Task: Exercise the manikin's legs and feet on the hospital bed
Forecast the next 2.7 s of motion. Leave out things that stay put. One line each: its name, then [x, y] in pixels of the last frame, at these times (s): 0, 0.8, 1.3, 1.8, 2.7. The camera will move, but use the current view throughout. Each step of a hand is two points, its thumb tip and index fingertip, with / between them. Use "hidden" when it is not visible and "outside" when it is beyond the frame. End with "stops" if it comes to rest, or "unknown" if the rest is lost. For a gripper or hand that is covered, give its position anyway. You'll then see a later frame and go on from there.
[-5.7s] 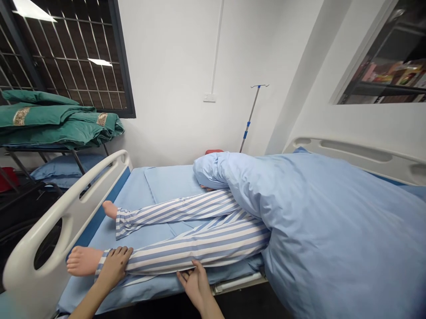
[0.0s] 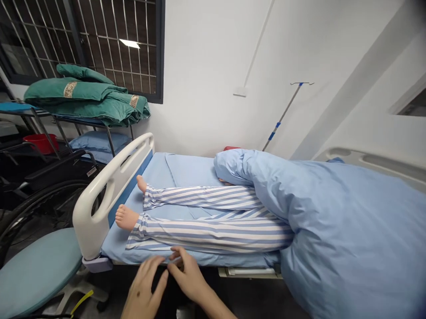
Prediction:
left hand: [163, 274]/[164, 258] [163, 248]/[167, 223] [155, 202]/[156, 203] [123, 211]/[126, 210] [121, 212]/[125, 208]
right hand: [169, 266]/[168, 251] [154, 202]/[155, 194] [157, 209]/[157, 200] [158, 214]/[154, 210] unknown

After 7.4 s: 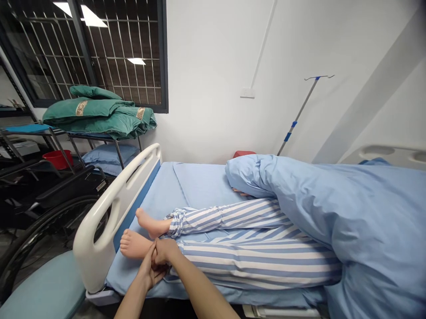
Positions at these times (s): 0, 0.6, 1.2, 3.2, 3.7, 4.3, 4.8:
right hand: [156, 264]/[156, 247] [154, 260]/[155, 245] [149, 231]/[154, 223] [149, 236]/[155, 223] [149, 237]/[155, 223] [150, 236]/[156, 223] [140, 267]/[145, 241]

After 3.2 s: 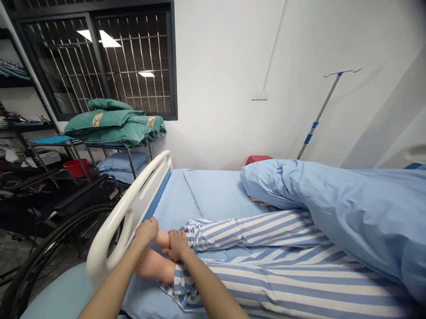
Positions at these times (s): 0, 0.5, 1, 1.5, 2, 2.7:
left hand: [153, 221]/[151, 223] [156, 225]/[155, 228] [153, 226]/[153, 218] [142, 249]/[134, 248] [151, 239]/[148, 242] [141, 246]/[135, 250]
right hand: [161, 252]/[167, 236] [161, 253]/[167, 236] [162, 252]/[168, 236] [153, 291]/[157, 259] [159, 291]/[160, 252] [160, 292]/[160, 254]

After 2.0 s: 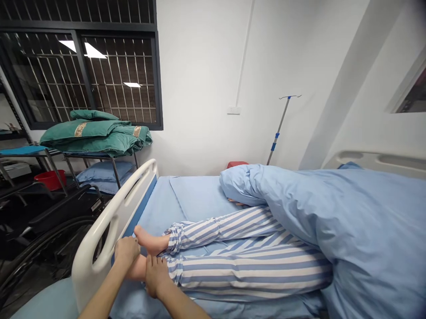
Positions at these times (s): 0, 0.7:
left hand: [138, 242]/[135, 245] [129, 247]/[124, 253]

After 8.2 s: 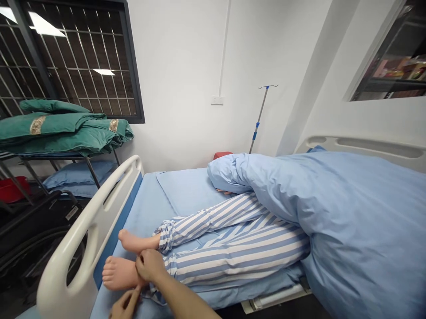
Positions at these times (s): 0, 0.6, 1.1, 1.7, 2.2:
left hand: [144, 289]/[145, 293] [125, 276]/[120, 275] [166, 241]/[167, 229] [153, 243]/[152, 235] [160, 265]/[165, 260]
right hand: [140, 257]/[141, 261] [183, 246]/[182, 248] [182, 254]/[183, 252] stops

